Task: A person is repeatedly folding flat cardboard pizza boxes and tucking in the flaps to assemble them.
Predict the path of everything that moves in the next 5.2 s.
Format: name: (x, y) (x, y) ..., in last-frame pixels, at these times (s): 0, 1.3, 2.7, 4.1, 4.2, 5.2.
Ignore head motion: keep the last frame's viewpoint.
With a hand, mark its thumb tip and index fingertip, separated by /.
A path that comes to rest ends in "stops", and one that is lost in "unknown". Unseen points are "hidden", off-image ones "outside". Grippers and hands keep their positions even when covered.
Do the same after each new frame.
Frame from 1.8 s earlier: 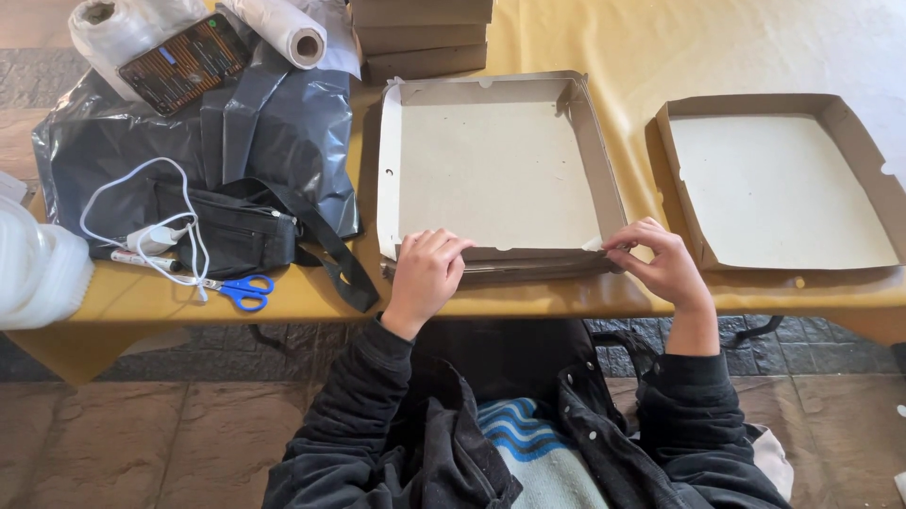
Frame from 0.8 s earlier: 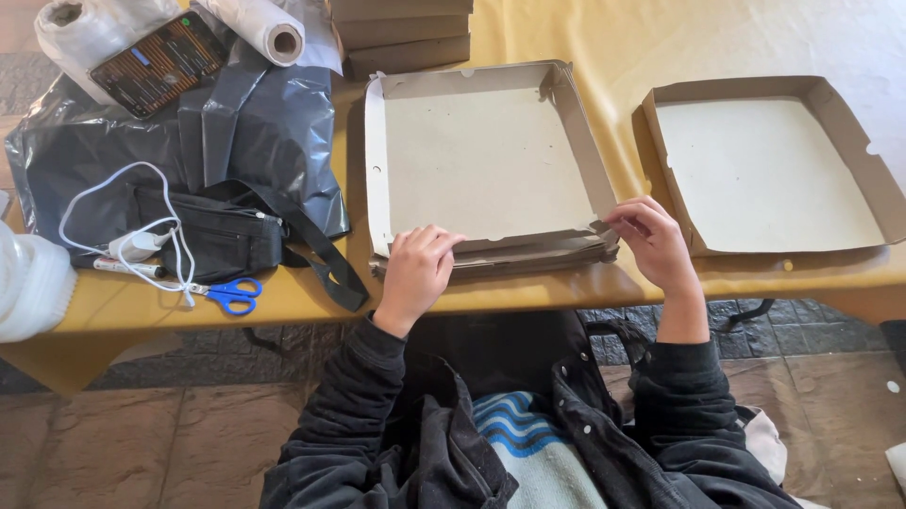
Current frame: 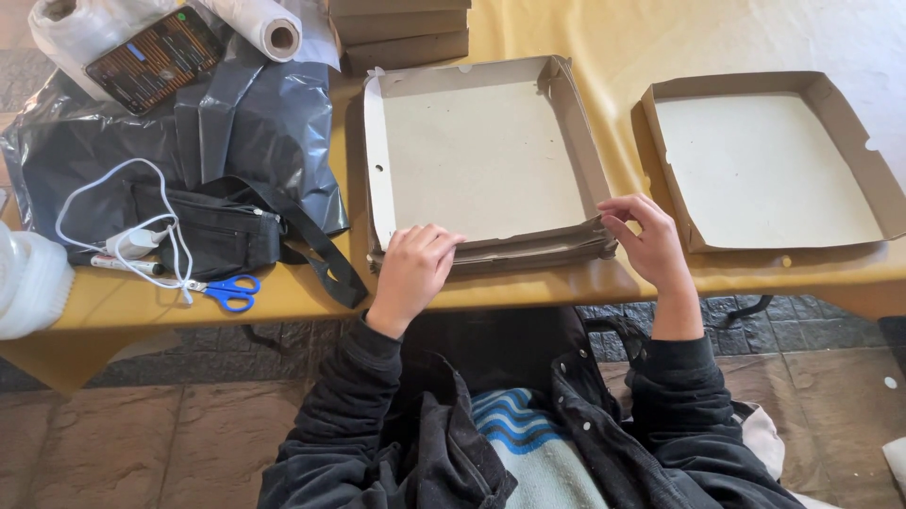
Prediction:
brown cardboard pizza box tray: (481, 154) (475, 166) (480, 161) (465, 169) (479, 172) (503, 174)
left hand: (452, 250)/(463, 243) (492, 293)/(493, 286) (449, 245)/(466, 236) (433, 254)/(435, 240) (401, 255)/(403, 248) (457, 291)/(467, 296)
right hand: (601, 219)/(600, 204) (561, 233)/(562, 211) (497, 290)/(501, 264) (542, 269)/(540, 255) (561, 266)/(560, 256) (509, 276)/(510, 255)

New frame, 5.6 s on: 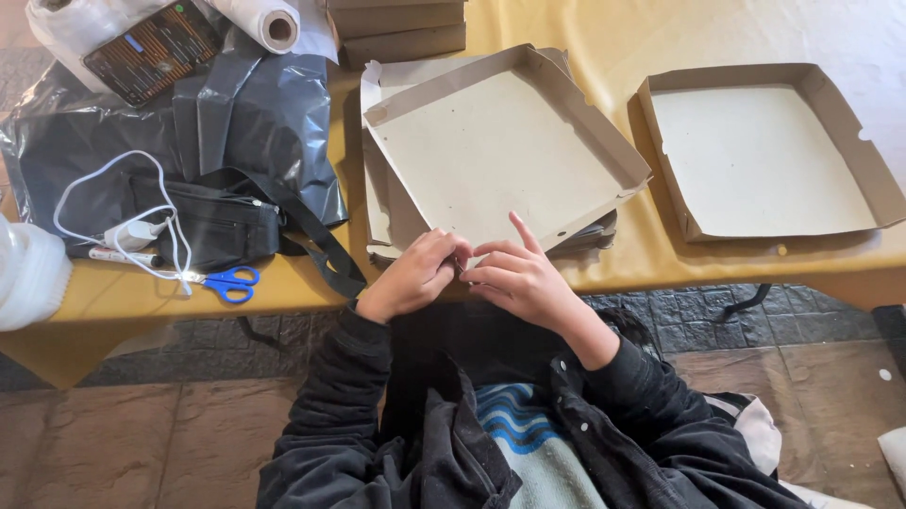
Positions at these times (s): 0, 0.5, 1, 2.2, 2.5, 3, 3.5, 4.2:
left hand: (456, 264)/(469, 260) (451, 267)/(473, 251) (429, 246)/(450, 239) (430, 272)/(450, 269) (463, 283)/(481, 284) (478, 285)/(480, 277) (469, 282)/(470, 278) (473, 266)/(479, 261)
right hand: (466, 287)/(464, 279) (466, 268)/(466, 260) (471, 286)/(477, 268) (604, 237)/(600, 218) (550, 256)/(543, 238) (478, 300)/(482, 290) (481, 299)/(488, 304) (480, 291)/(481, 290)

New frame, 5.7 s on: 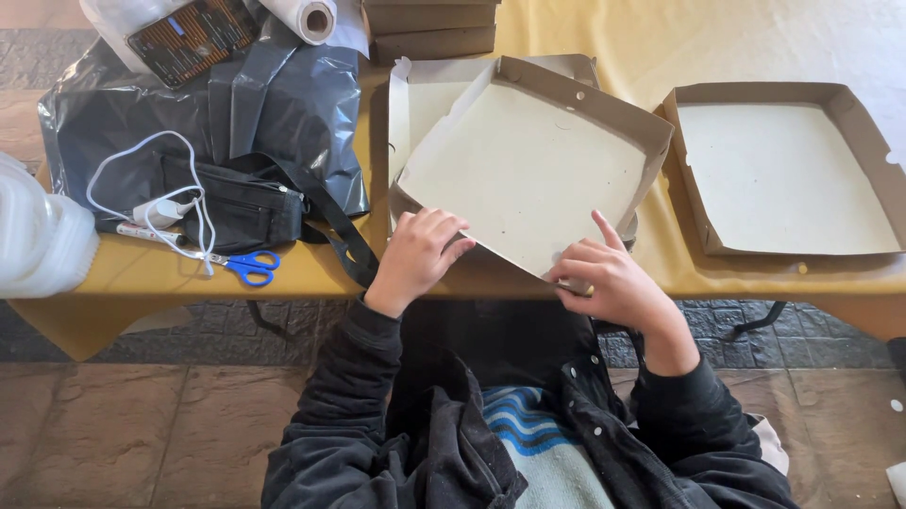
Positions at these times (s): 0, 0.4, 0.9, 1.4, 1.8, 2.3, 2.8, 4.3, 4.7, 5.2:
brown cardboard pizza box tray: (532, 173) (546, 171) (539, 172) (537, 170) (553, 155) (700, 145) (843, 150) (815, 166) stops
left hand: (472, 242)/(468, 230) (445, 248)/(441, 240) (466, 282)/(479, 273) (472, 282)/(461, 265) (484, 267)/(477, 253) (620, 268)/(608, 258) (747, 246)/(739, 238) (616, 250)/(617, 239) (523, 254)/(523, 242) (502, 257)/(505, 241)
right hand: (555, 291)/(553, 282) (631, 276)/(632, 269) (634, 247)/(626, 239) (650, 239)/(653, 215) (674, 227)/(681, 214) (826, 232)/(861, 200) outside (727, 200)/(719, 185) (648, 229)/(641, 214) (643, 234)/(640, 222)

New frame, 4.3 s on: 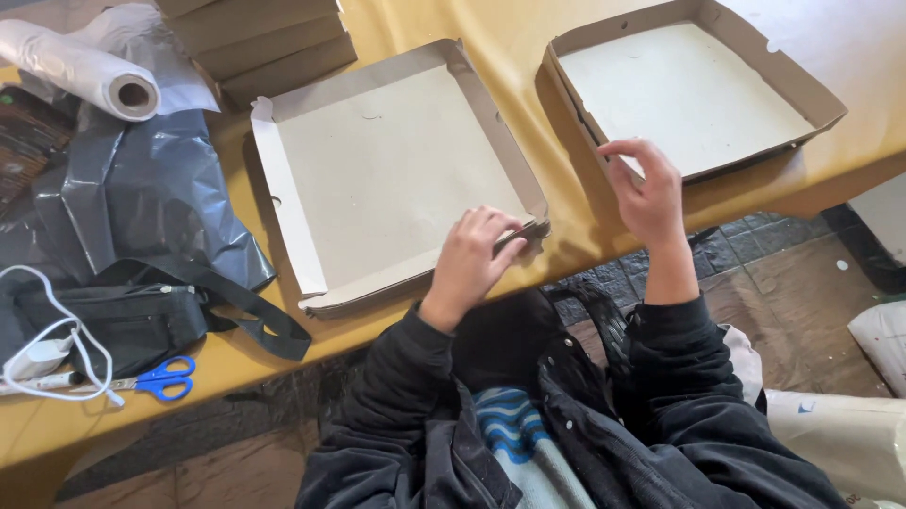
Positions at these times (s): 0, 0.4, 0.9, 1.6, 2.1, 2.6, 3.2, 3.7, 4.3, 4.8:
left hand: (524, 243)/(522, 231) (438, 273)/(436, 260) (417, 284)/(417, 265) (398, 273)/(409, 259) (390, 265)/(398, 262) (395, 269)/(405, 265) (398, 256)/(409, 253) (391, 257)/(403, 250) (403, 259)/(407, 248) (411, 261)/(416, 252)
right hand: (611, 161)/(599, 150) (549, 212)/(536, 199) (546, 217)/(540, 206) (545, 216)/(537, 201) (542, 215)/(535, 193) (546, 219)/(535, 195) (537, 228)/(538, 175) (531, 226)/(529, 180) (525, 202)/(532, 192) (512, 222)/(509, 199)

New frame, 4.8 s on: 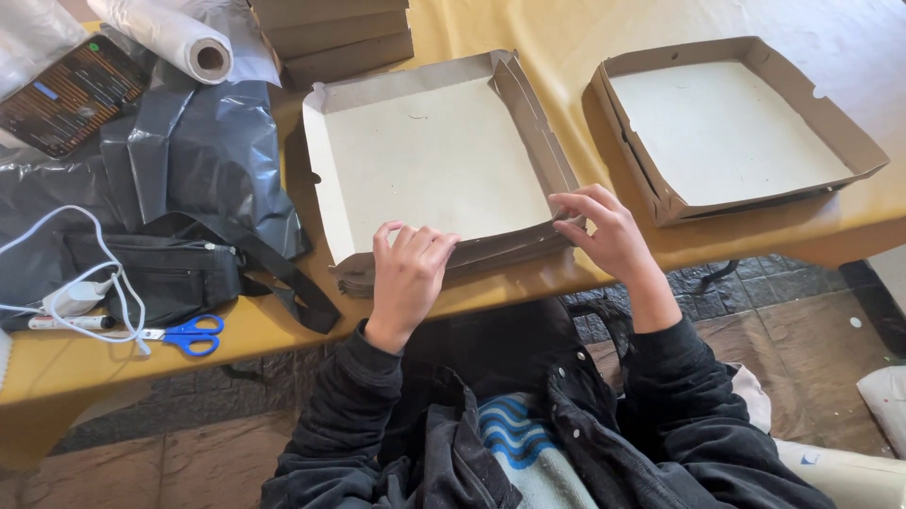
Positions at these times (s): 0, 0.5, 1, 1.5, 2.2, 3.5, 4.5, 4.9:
brown cardboard pizza box tray: (430, 161) (441, 162) (445, 164) (457, 149) (470, 176) (476, 167) (499, 173) (496, 169)
left hand: (451, 246)/(457, 239) (405, 269)/(403, 260) (374, 270)/(385, 271) (396, 276)/(413, 280) (501, 306)/(509, 302) (479, 289)/(486, 265) (414, 281)/(417, 278) (476, 304)/(470, 299)
right hand: (554, 222)/(554, 199) (571, 210)/(569, 206) (578, 206)/(568, 204) (595, 195)/(590, 193) (611, 195)/(606, 174) (493, 304)/(499, 283) (604, 252)/(592, 242) (564, 252)/(540, 227)

